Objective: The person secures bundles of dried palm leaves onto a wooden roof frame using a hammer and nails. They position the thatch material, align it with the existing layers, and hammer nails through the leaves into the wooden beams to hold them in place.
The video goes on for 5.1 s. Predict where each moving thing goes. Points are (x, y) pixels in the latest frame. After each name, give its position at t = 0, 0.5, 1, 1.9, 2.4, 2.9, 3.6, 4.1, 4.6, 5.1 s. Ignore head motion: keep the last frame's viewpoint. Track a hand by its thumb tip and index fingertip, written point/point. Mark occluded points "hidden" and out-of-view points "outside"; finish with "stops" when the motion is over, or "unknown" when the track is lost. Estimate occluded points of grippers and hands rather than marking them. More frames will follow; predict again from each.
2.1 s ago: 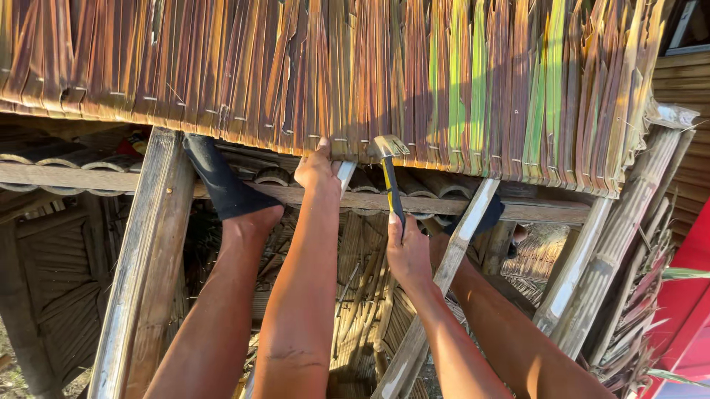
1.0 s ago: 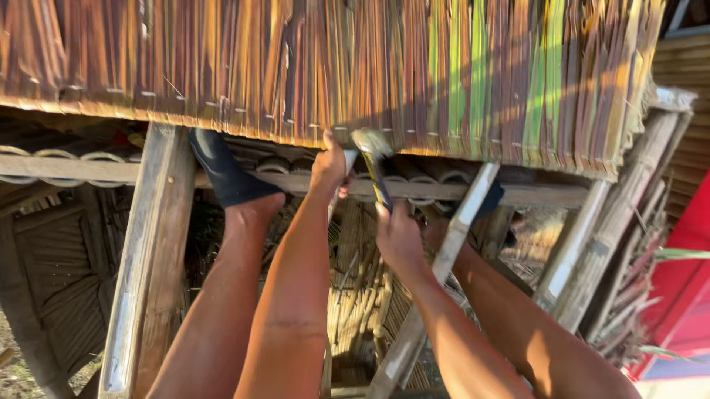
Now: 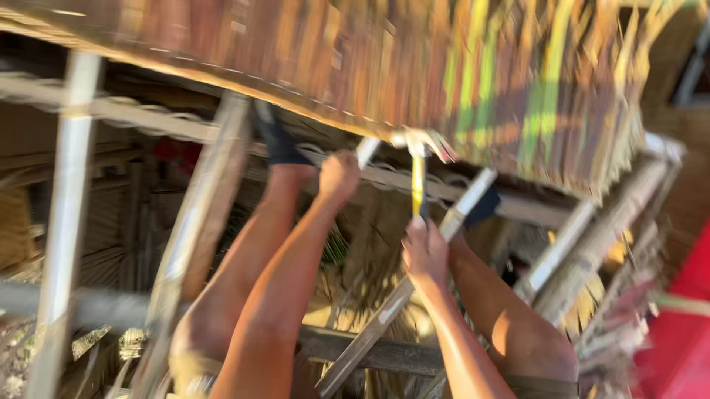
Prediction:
claw hammer with yellow and black handle: (418, 181) outside outside outside (274, 100) (269, 103) (275, 93) (273, 109) (262, 98) (317, 88)
left hand: (353, 158)/(353, 165) outside outside outside (220, 89)/(221, 82) (247, 88)/(247, 83) (244, 83)/(245, 81) (232, 86)/(231, 100) (227, 88)/(225, 93) (224, 90)/(219, 99)
right hand: (417, 223)/(409, 237) outside outside outside (284, 134)/(290, 153) (276, 131)/(284, 148) (280, 126)/(282, 139) (282, 136)/(284, 156) (271, 134)/(276, 155) (282, 137)/(282, 143)

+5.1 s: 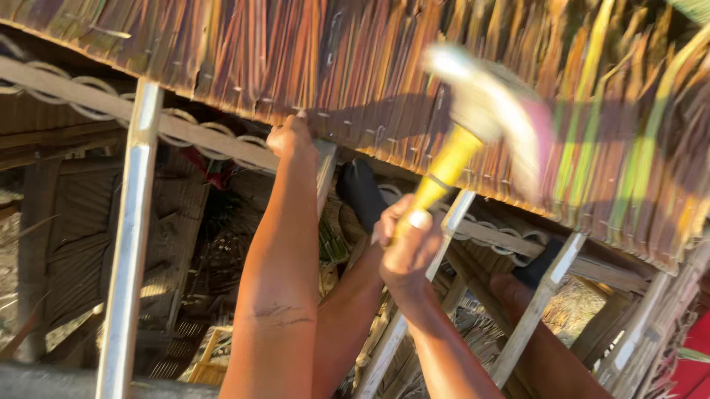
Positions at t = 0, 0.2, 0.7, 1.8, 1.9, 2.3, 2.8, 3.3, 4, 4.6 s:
claw hammer with yellow and black handle: (453, 155) (352, 157) (385, 156) (120, 355) outside outside outside outside outside outside
left hand: (296, 115)/(284, 121) (296, 110)/(290, 115) (305, 116)/(299, 124) (23, 307)/(29, 295) outside (3, 385)/outside outside (25, 379)/outside (20, 384)/outside (36, 351)/outside
right hand: (403, 209)/(390, 208) (363, 194)/(373, 201) (383, 200)/(386, 192) (172, 386)/(224, 370) outside outside outside outside outside outside

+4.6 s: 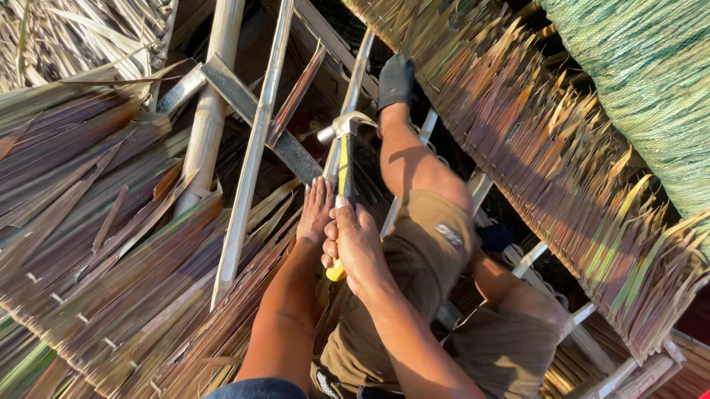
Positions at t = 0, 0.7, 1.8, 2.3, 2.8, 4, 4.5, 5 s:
claw hammer with yellow and black handle: (344, 177) (340, 137) outside (342, 377) (443, 216) (449, 118) (444, 132) (457, 104)
left hand: (331, 202)/(326, 178) (330, 204)/(327, 181) outside outside (396, 167)/(400, 163) (428, 105)/(433, 106) (418, 91)/(416, 93) (410, 95)/(408, 95)
right hand: (343, 198)/(336, 213) (345, 165)/(344, 182) outside outside (433, 257)/(423, 272) (439, 134)/(434, 146) (434, 143)/(423, 157) (453, 120)/(441, 133)

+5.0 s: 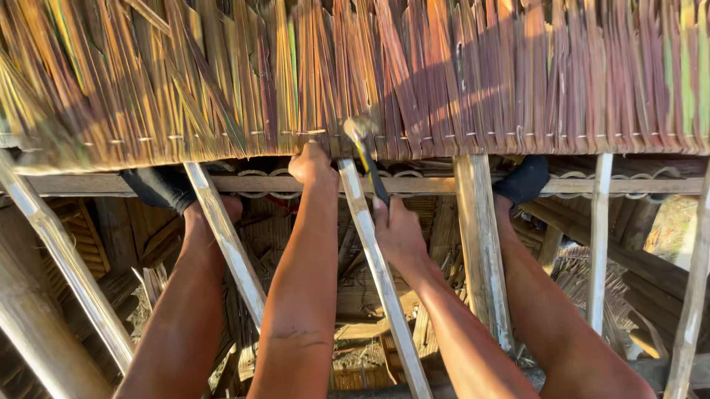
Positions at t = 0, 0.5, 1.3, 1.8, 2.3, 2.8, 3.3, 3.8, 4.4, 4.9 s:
claw hammer with yellow and black handle: (369, 166) (415, 117) (419, 157) (403, 245) outside outside outside outside (254, 166) (256, 175)
left hand: (312, 143)/(310, 144) (314, 143)/(313, 140) (299, 163)/(304, 156) (320, 193)/(328, 185) outside outside outside outside (190, 152)/(189, 145) (210, 155)/(208, 151)
right hand: (383, 201)/(384, 217) (419, 174)/(414, 193) (409, 214)/(401, 222) (417, 293)/(418, 309) outside outside outside outside (266, 193)/(279, 209) (269, 207)/(287, 213)

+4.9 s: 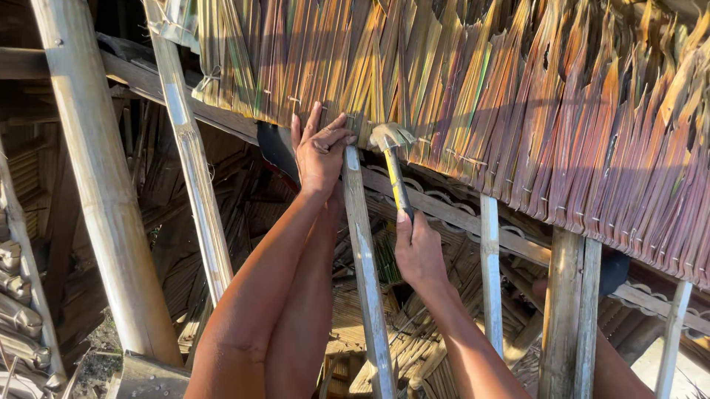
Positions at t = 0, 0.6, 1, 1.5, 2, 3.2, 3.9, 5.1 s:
claw hammer with yellow and black handle: (396, 177) (389, 166) (399, 163) (401, 167) (422, 159) (402, 184) outside outside
left hand: (352, 138)/(352, 134) (348, 135)/(349, 129) (330, 112)/(325, 111) (326, 109)/(319, 112) (327, 111)/(317, 115) (327, 128)/(320, 127) outside outside
right hand: (401, 215)/(407, 226) (397, 207)/(402, 216) (406, 204)/(408, 224) (406, 205)/(410, 223) (410, 202)/(407, 213) (411, 229)/(417, 244) outside outside

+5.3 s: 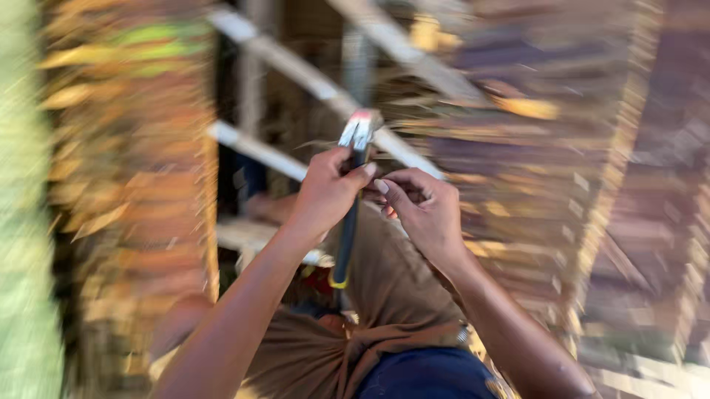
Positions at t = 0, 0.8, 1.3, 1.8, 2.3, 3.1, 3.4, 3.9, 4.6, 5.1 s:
claw hammer with yellow and black handle: (353, 194) (416, 209) (108, 112) outside (140, 308) (172, 306) (145, 314) outside (88, 193) (48, 211)
stitched palm-leaf thatch panel: (521, 188) (467, 173) outside (59, 252) (167, 250) (184, 293) (184, 298) (38, 205) (130, 212) (63, 254)
left hand: (370, 169)/(370, 173) (437, 201)/(447, 189) (44, 48)/(49, 46) (12, 398)/(18, 396) (157, 306)/(126, 301) (186, 319)/(154, 304) (160, 311)/(132, 304) outside (118, 231)/(84, 252) (3, 254)/(12, 261)
right hand: (384, 186)/(382, 186) (491, 215)/(510, 231) outside (14, 327)/outside (179, 278)/(167, 282) (169, 282)/(155, 290) (150, 298)/(111, 284) (25, 235)/outside (117, 208)/(93, 204) (68, 236)/(64, 227)

